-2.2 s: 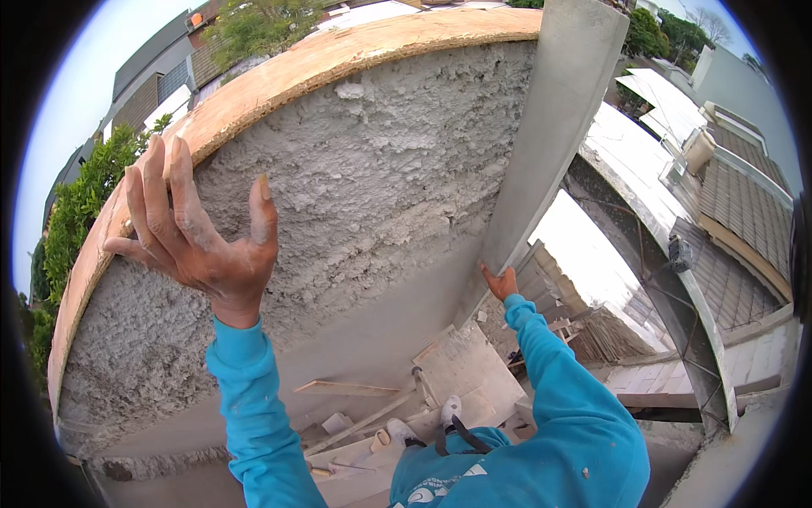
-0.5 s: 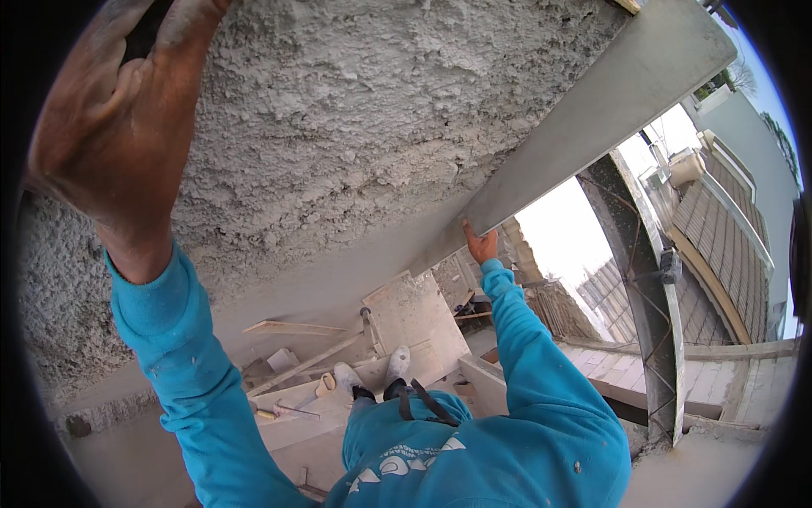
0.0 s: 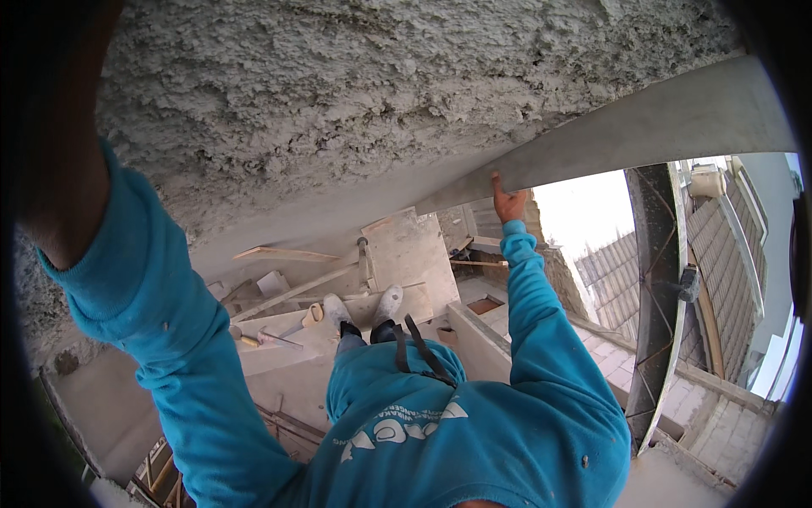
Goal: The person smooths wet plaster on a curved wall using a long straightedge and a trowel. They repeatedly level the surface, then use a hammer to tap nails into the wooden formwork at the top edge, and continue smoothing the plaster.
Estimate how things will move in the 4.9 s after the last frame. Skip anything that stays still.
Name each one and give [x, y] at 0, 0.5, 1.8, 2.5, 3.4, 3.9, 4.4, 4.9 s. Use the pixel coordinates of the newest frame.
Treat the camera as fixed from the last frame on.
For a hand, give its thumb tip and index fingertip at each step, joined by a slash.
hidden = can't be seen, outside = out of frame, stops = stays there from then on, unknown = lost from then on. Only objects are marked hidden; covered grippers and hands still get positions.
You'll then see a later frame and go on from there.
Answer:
long grey metal straightedge: [571, 150] [576, 137] [574, 145] [451, 131] [207, 250] [179, 280] [171, 336] [149, 399]
right hand: [495, 174]/[500, 171] [488, 177]/[494, 170] [482, 204]/[491, 202] [414, 249]/[424, 238] [278, 328]/[282, 303] [193, 369]/[200, 344] [187, 400]/[185, 369] [176, 334]/[150, 270]

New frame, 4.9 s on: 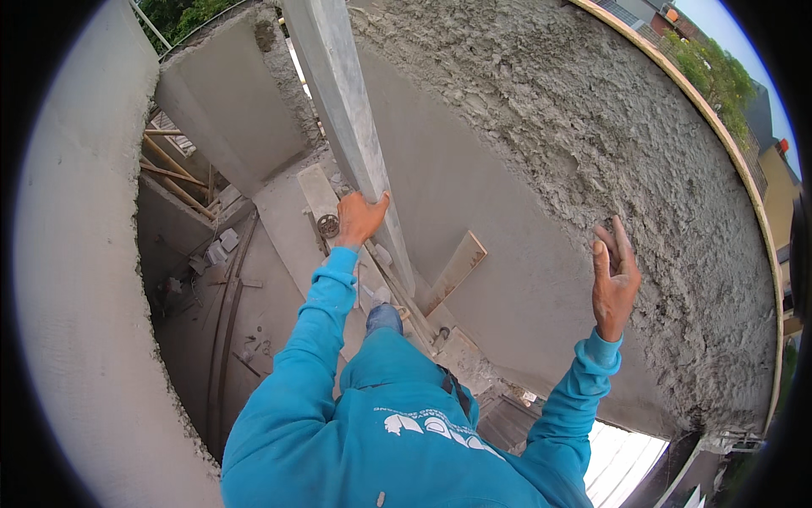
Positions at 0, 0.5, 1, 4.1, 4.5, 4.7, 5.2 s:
long grey metal straightedge: [359, 152] [335, 103] [350, 80] [350, 54] [356, 55] [353, 58] [362, 57]
left hand: [387, 196]/[364, 209] [358, 143]/[340, 156] [362, 124]/[346, 132] [371, 109]/[366, 105] stops
right hand: [596, 240]/[615, 218] [638, 33]/[655, 33] outside unknown

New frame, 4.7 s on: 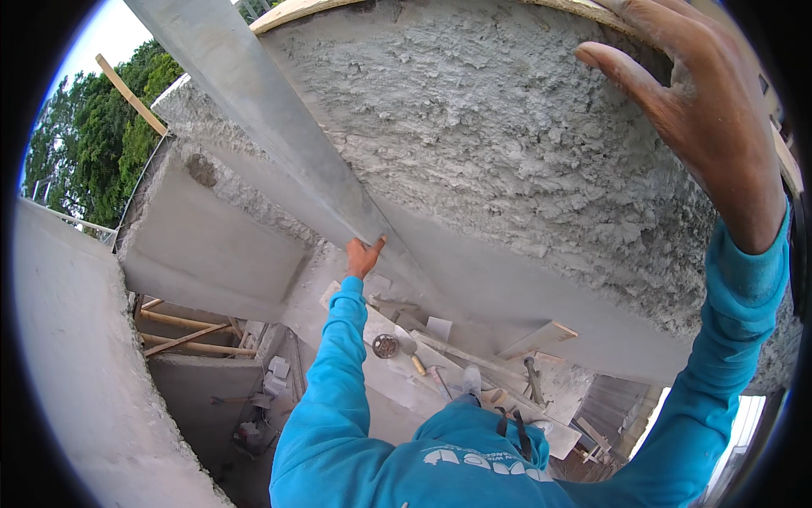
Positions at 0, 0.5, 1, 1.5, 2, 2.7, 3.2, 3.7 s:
long grey metal straightedge: [324, 182] [334, 174] [331, 176] [340, 173] [364, 184] [354, 176] stops
left hand: [384, 240]/[374, 236] [388, 238]/[378, 235] [389, 238]/[376, 231] [393, 236]/[382, 236] [414, 247]/[397, 258] [417, 248]/[403, 248] [414, 250]/[402, 245] [414, 249]/[399, 252]
right hand: [619, 41]/[615, 19] [571, 12]/[577, 9] [564, 4]/[592, 29] [570, 0]/[613, 43] [582, 10]/[603, 36] [594, 9]/[613, 40] [599, 16]/[612, 48] [597, 20]/[613, 45]

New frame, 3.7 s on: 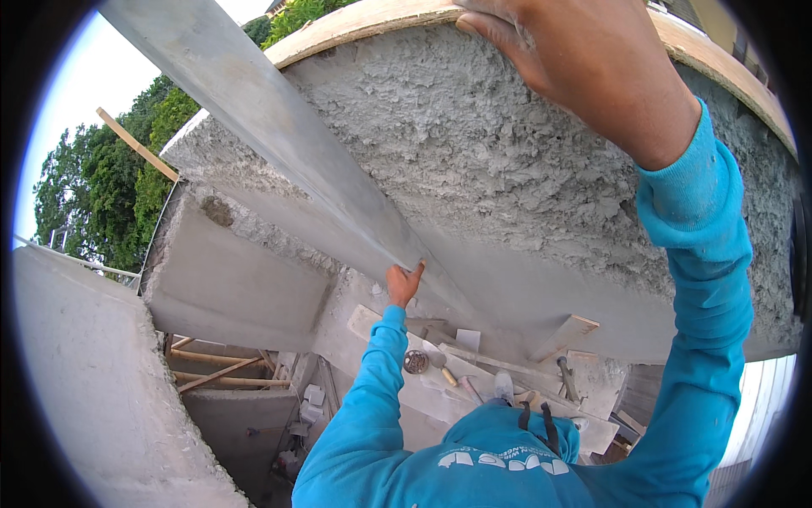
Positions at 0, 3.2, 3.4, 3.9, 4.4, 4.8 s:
long grey metal straightedge: [351, 203] [370, 210] [361, 206] [359, 196] [382, 220] [446, 233]
left hand: [423, 264]/[410, 269] [425, 261]/[414, 261] [423, 264]/[412, 265] [425, 267]/[413, 269] [453, 303]/[442, 302] [499, 339]/[480, 339]
right hand: [503, 17]/[525, 35] [503, 52]/outside [493, 52]/outside [502, 63]/outside [486, 313]/[500, 260] [468, 366]/[515, 324]

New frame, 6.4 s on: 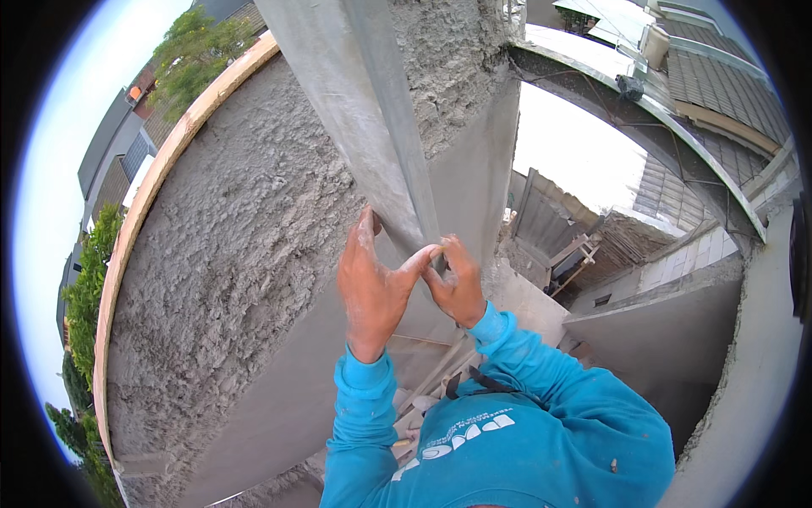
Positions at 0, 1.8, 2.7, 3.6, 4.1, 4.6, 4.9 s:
long grey metal straightedge: [393, 190] [504, 129] [510, 119] [507, 109] [523, 148] [515, 188] [463, 191]
left hand: [429, 250]/[362, 206] [177, 185]/[171, 169] [191, 221]/[179, 183] [232, 161]/[198, 108] unknown
right hand: [420, 266]/[433, 239] [493, 153]/[503, 149] [496, 158]/[503, 152] [492, 164]/[505, 159] [507, 202]/[524, 195] [497, 246]/[503, 237] [474, 288]/[478, 276]

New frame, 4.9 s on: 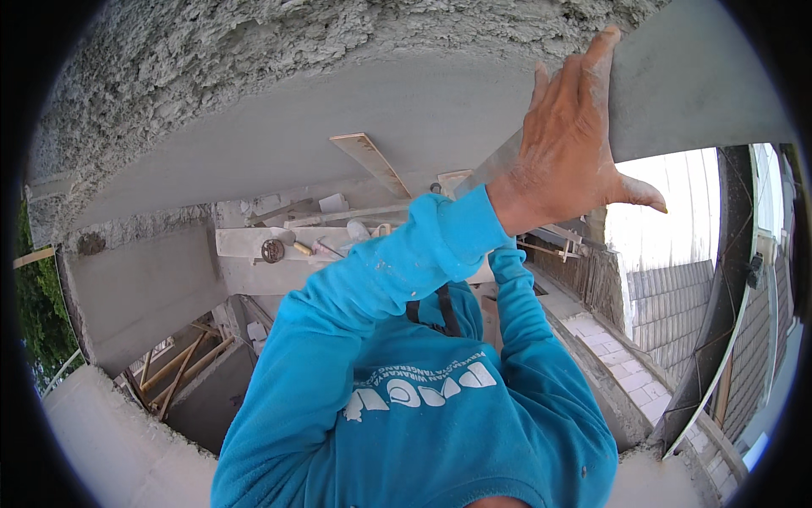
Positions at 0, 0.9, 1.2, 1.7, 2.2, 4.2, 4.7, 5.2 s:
long grey metal straightedge: [584, 121] [476, 152] [433, 148] [415, 135] [532, 141] stops
left hand: [650, 195]/[608, 39] [459, 175]/[427, 140] [420, 228]/[391, 195] [360, 272]/[335, 262] [314, 265]/[309, 267] [269, 261]/[268, 267] [275, 252]/[272, 251] [264, 262]/[263, 262]
right hand: [490, 193]/[503, 186] [496, 151]/[507, 152] [440, 155]/[457, 167] [428, 137]/[436, 131] [443, 184]/[458, 173] [343, 259]/[343, 251] [336, 265]/[338, 253] [327, 260]/[331, 252]

